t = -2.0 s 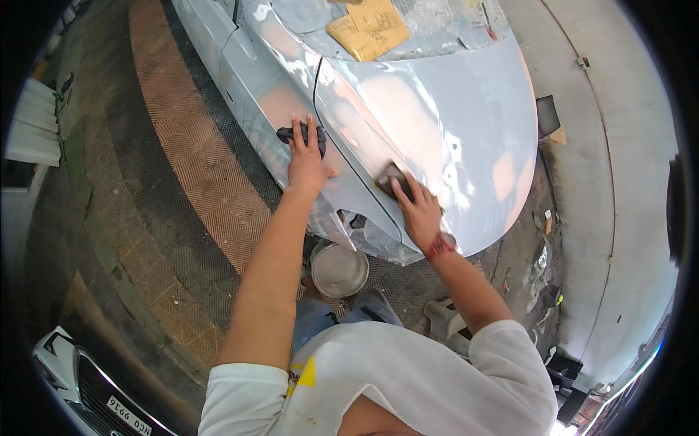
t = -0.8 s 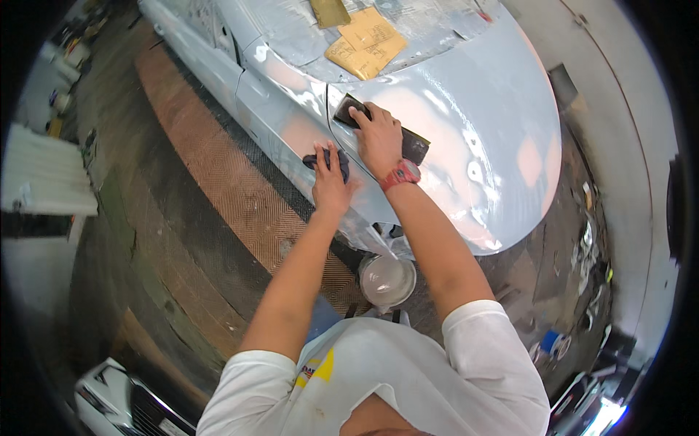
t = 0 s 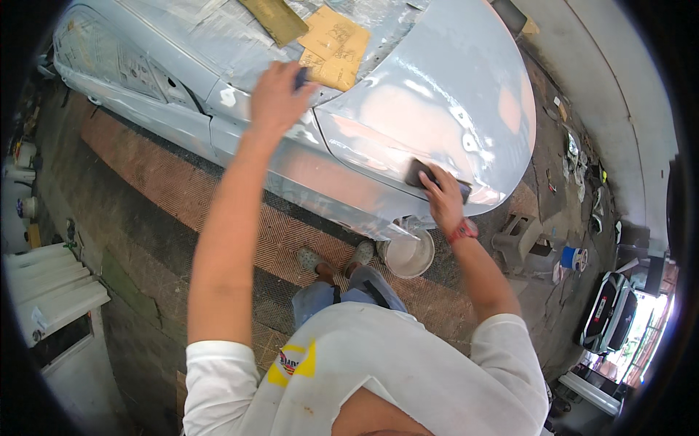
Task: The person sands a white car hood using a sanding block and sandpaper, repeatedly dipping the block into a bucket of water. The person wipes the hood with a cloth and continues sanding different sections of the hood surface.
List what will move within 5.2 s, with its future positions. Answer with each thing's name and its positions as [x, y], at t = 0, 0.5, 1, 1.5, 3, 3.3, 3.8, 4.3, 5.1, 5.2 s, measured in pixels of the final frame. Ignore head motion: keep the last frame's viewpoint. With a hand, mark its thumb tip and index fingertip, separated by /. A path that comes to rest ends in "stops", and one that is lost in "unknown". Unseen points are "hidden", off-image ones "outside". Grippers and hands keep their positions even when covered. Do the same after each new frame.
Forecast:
black sanding block with sandpaper: [438, 181] [436, 178] [439, 163] [419, 154] [421, 181] [363, 149] [355, 158] [354, 167] [432, 183] [422, 176]
dark blue cloth: [298, 77] [258, 85] [254, 86] [255, 86] [262, 87] [262, 85] [264, 83] [259, 84] [254, 86] [255, 87]
left hand: [309, 87]/[299, 70] [270, 78]/[260, 68] [265, 80]/[254, 70] [267, 81]/[257, 70] [272, 83]/[263, 72] [273, 80]/[264, 70] [273, 81]/[263, 70] [268, 80]/[259, 69] stops
right hand: [420, 187]/[410, 167] [420, 190]/[412, 172] [421, 176]/[416, 155] [402, 165]/[394, 143] [410, 190]/[396, 177] [355, 167]/[334, 145] [345, 174]/[321, 152] [345, 186]/[323, 166] [411, 189]/[397, 173] [404, 185]/[389, 167]

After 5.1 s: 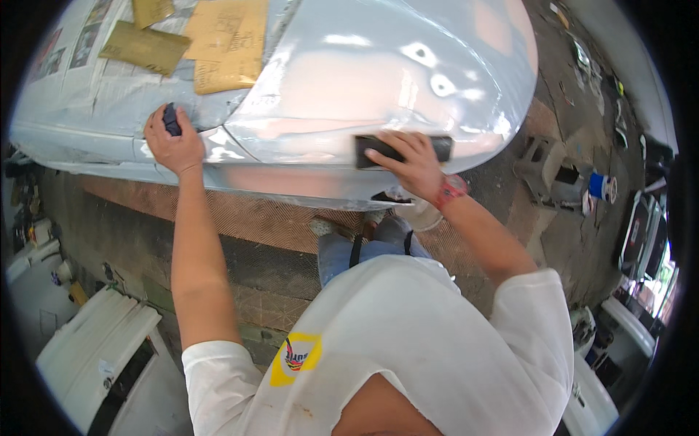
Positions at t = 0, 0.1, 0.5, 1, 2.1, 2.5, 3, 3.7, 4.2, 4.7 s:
black sanding block with sandpaper: [403, 150] [387, 146] [371, 135] [295, 117] [372, 102] [360, 106] [385, 112] [389, 134] [419, 138] [487, 129]
dark blue cloth: [171, 120] [172, 121] [169, 124] [169, 118] [454, 154] [450, 154] [452, 159] [448, 175] [443, 175] [437, 169]
left hand: [177, 110]/[164, 107] [179, 108]/[166, 105] [178, 111]/[165, 109] [187, 105]/[175, 95] [366, 121]/[391, 111] [355, 127]/[379, 116] [381, 133]/[405, 124] [386, 149]/[413, 144] [414, 149]/[439, 146] [478, 139]/[494, 136]
right hand: [380, 162]/[353, 152] [369, 160]/[340, 148] [353, 150]/[329, 137] [270, 137]/[261, 110] [451, 141]/[461, 149] [452, 143]/[462, 154] [455, 150]/[461, 159] [456, 171]/[454, 173] [452, 172]/[449, 173] [445, 164]/[444, 168]

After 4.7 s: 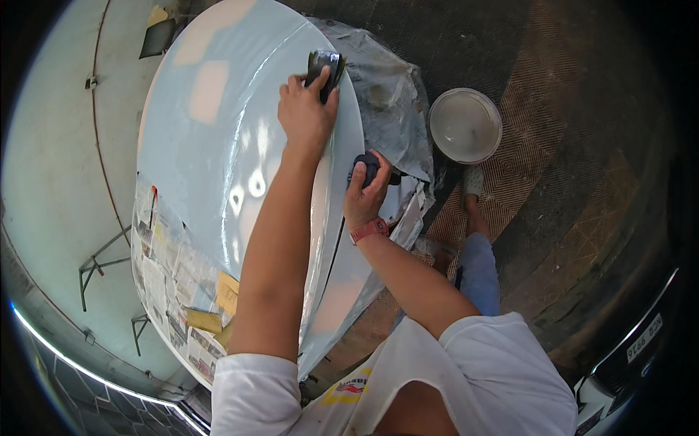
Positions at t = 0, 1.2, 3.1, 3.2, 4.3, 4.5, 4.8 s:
black sanding block with sandpaper: [317, 93] [326, 136] [274, 180] [276, 197] [260, 268] [233, 213] [266, 230]
dark blue cloth: [366, 170] [365, 170] [372, 163] [372, 163] [232, 286] [304, 209] [359, 170]
left hand: [334, 103]/[326, 79] [342, 127]/[340, 102] [287, 182]/[277, 160] [290, 205]/[279, 184] [269, 266]/[259, 257] [247, 212]/[234, 201] [278, 222]/[268, 208]
right hand: [358, 163]/[372, 152] [357, 165]/[371, 154] [356, 164]/[372, 154] [359, 159]/[374, 151] [224, 283]/[235, 276] [284, 209]/[290, 205] [343, 166]/[360, 153]

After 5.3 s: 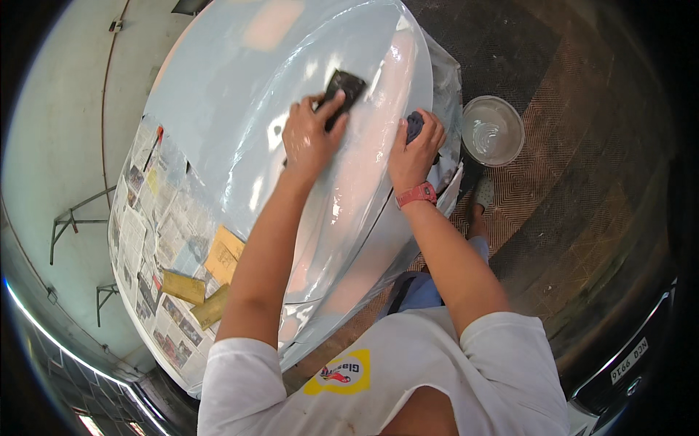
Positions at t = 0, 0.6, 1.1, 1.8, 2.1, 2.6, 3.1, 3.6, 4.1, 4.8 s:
black sanding block with sandpaper: [325, 116] [323, 66] [343, 43] [385, 54] [329, 265] [345, 191] [322, 311] [322, 374] [410, 383] [451, 412]
dark blue cloth: [415, 128] [402, 135] [544, 181] [560, 237] [569, 234] [574, 189] [423, 224] [321, 364] hidden hidden
left hand: [344, 113]/[341, 90] [340, 69]/[334, 49] [359, 41]/[354, 24] [401, 65]/[397, 44] [343, 261]/[345, 236] [367, 188]/[364, 164] [330, 316]/[296, 300] [311, 380]/[309, 358] [395, 382]/[408, 376] [435, 417]/[450, 405]
right hand: [402, 121]/[420, 107] [390, 133]/[406, 115] [538, 182]/[544, 174] [557, 238]/[564, 231] [565, 230]/[571, 226] [569, 187]/[574, 179] [412, 228]/[413, 206] [289, 318]/[277, 285] [309, 204]/[301, 165] [353, 36]/[389, 12]

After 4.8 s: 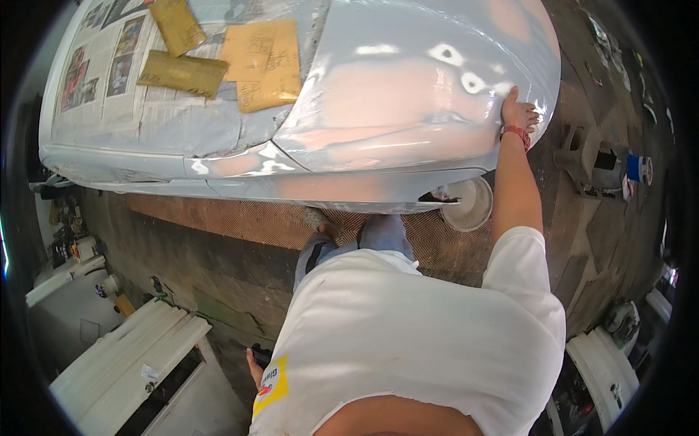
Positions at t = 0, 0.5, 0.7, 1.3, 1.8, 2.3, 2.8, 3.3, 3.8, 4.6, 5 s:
black sanding block with sandpaper: [262, 355] [233, 299] [219, 271] [217, 249] [219, 244] [220, 237] [216, 239] [224, 276] [221, 267] [343, 219] [395, 154]
dark blue cloth: hidden hidden hidden hidden hidden hidden hidden hidden [218, 261] [296, 233] [296, 135]
left hand: [246, 350]/[263, 348] [227, 290]/[237, 293] [210, 259]/[218, 262] [213, 240]/[217, 243] [219, 237]/[222, 236] [222, 229]/[224, 231] [219, 232]/[220, 233] [226, 273]/[224, 273] [216, 259]/[217, 252] [304, 236]/[293, 215] [315, 131]/[295, 125]
right hand: [512, 85]/[535, 107] [436, 77]/[478, 96] [371, 84]/[423, 96] [301, 127]/[349, 125] [284, 143]/[327, 140] [254, 156]/[290, 150] [285, 145]/[320, 129] [396, 121]/[423, 100] [299, 151]/[329, 120] [335, 236]/[340, 201] [385, 173]/[365, 154]

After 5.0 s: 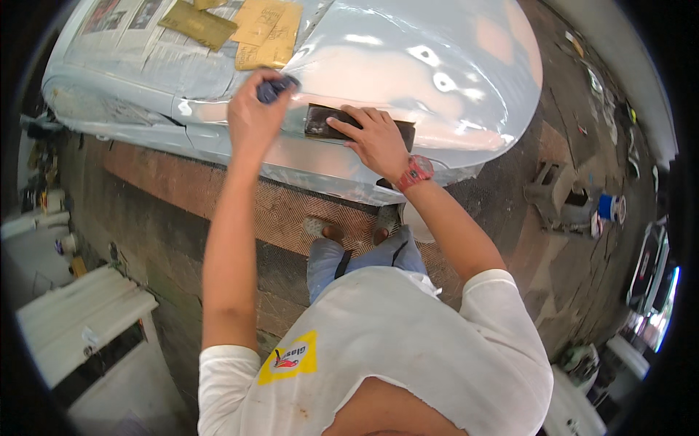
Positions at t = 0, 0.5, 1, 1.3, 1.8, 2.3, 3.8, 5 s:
black sanding block with sandpaper: [359, 128] [424, 141] [342, 109] [388, 109] [383, 106] [383, 110] [411, 87] [388, 82]
dark blue cloth: [275, 88] [227, 82] [222, 85] [229, 83] [227, 82] [228, 83] [226, 83] [235, 80]
left hand: [292, 88]/[277, 80] [241, 82]/[233, 73] [235, 85]/[227, 75] [238, 83]/[231, 72] [238, 82]/[230, 71] [239, 83]/[232, 73] [234, 82]/[227, 73] [245, 86]/[236, 72]
right hand: [348, 144]/[332, 121] [421, 159]/[405, 140] [332, 126]/[313, 104] [384, 128]/[362, 107] [378, 125]/[359, 102] [379, 128]/[360, 107] [404, 98]/[391, 79] [385, 97]/[367, 77]

